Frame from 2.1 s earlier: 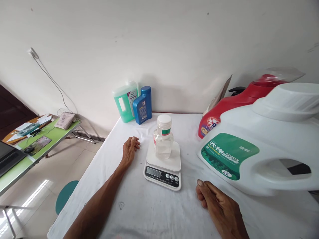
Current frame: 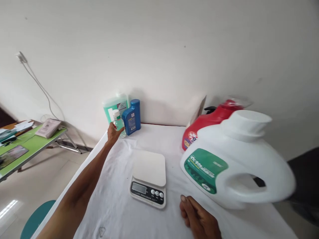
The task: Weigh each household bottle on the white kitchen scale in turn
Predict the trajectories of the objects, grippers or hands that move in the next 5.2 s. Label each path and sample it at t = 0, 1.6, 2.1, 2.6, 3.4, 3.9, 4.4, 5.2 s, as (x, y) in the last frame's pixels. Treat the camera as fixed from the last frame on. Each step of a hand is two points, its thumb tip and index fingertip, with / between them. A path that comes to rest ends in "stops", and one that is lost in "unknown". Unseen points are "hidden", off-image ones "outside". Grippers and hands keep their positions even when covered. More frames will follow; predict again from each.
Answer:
large white detergent jug: (234, 163) (219, 154) (207, 144) (152, 138) (153, 141) (150, 143) (141, 146) (151, 140)
left hand: (125, 128)/(117, 128) (255, 188)/(240, 202) (208, 139)/(189, 162) (127, 128)/(126, 145) (126, 126)/(129, 146) (125, 140)/(131, 146) (111, 136)/(119, 138) (116, 133)/(123, 140)

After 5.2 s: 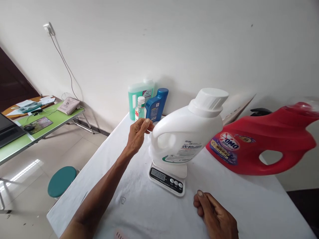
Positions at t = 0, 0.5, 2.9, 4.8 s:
large white detergent jug: (184, 133) (184, 133) (180, 106) (174, 102)
red OMO detergent jug: (262, 141) (262, 141) (262, 141) (220, 138)
left hand: (149, 119)/(153, 127) (147, 132)/(146, 143) (175, 116)/(164, 109) (149, 148)/(150, 156)
right hand: (197, 190)/(196, 205) (199, 190)/(197, 206) (209, 192)/(205, 208) (271, 132)/(241, 156)

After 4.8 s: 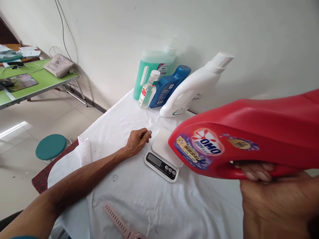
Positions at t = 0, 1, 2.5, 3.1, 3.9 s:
red OMO detergent jug: (244, 136) (210, 131) stops
left hand: (151, 132)/(150, 140) (152, 130)/(149, 138) (154, 130)/(149, 137) (154, 122)/(147, 127) (271, 163)/(244, 165)
right hand: outside/(278, 163) (265, 141)/(227, 146) (151, 188)/(160, 203) (153, 190)/(160, 204) (149, 188)/(157, 198)

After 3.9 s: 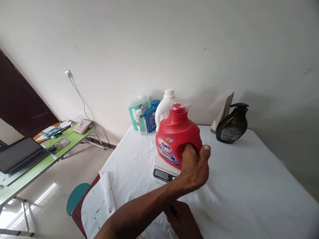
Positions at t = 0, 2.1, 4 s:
red OMO detergent jug: (177, 138) (131, 128) (129, 126)
dark green pump bottle: (233, 125) (233, 125) (198, 130)
left hand: (207, 144)/(205, 153) (125, 123)/(127, 134) (149, 156)/(150, 159)

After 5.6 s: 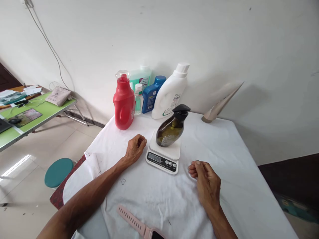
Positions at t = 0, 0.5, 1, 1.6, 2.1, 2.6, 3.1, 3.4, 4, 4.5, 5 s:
dark green pump bottle: (171, 128) (171, 128) (171, 128) (171, 127) (168, 126) (142, 110) (142, 107) stops
beige conditioner tube: (221, 103) (221, 103) (221, 103) (221, 103) (221, 103) (221, 103) (221, 103) (221, 103) (224, 100) (218, 105) (179, 119)
left hand: (146, 140)/(144, 143) (147, 140)/(144, 144) (146, 139)/(144, 143) (145, 138)/(144, 142) (143, 136)/(143, 140) (141, 135)/(142, 138) (144, 136)/(146, 140) (146, 137)/(147, 142) stops
right hand: (197, 160)/(192, 165) (194, 161)/(192, 165) (193, 160)/(192, 164) (167, 127)/(183, 113) (158, 117)/(164, 115) (135, 100)/(142, 99) (136, 101)/(143, 97) (193, 106)/(209, 99) (207, 97)/(218, 96) (192, 115)/(198, 109) (162, 125)/(165, 125)

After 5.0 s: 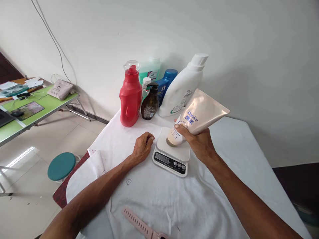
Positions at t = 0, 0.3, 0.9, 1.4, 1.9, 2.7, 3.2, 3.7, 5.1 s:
beige conditioner tube: (194, 118) (192, 120) (190, 120) (190, 120) (190, 120) (190, 120) (194, 118) (164, 103) (144, 108)
left hand: (152, 138)/(153, 141) (151, 137)/(153, 141) (153, 137)/(154, 141) (154, 137)/(154, 142) (154, 138)/(155, 142) (153, 138)/(154, 141) (151, 138)/(153, 141) (133, 128)/(136, 133) (140, 126)/(142, 135)
right hand: (175, 125)/(176, 124) (184, 134)/(189, 124) (218, 152)/(205, 155) (212, 152)/(204, 156) (210, 152)/(204, 156) (214, 149)/(212, 150) (177, 124)/(186, 130) (152, 107)/(158, 115) unknown

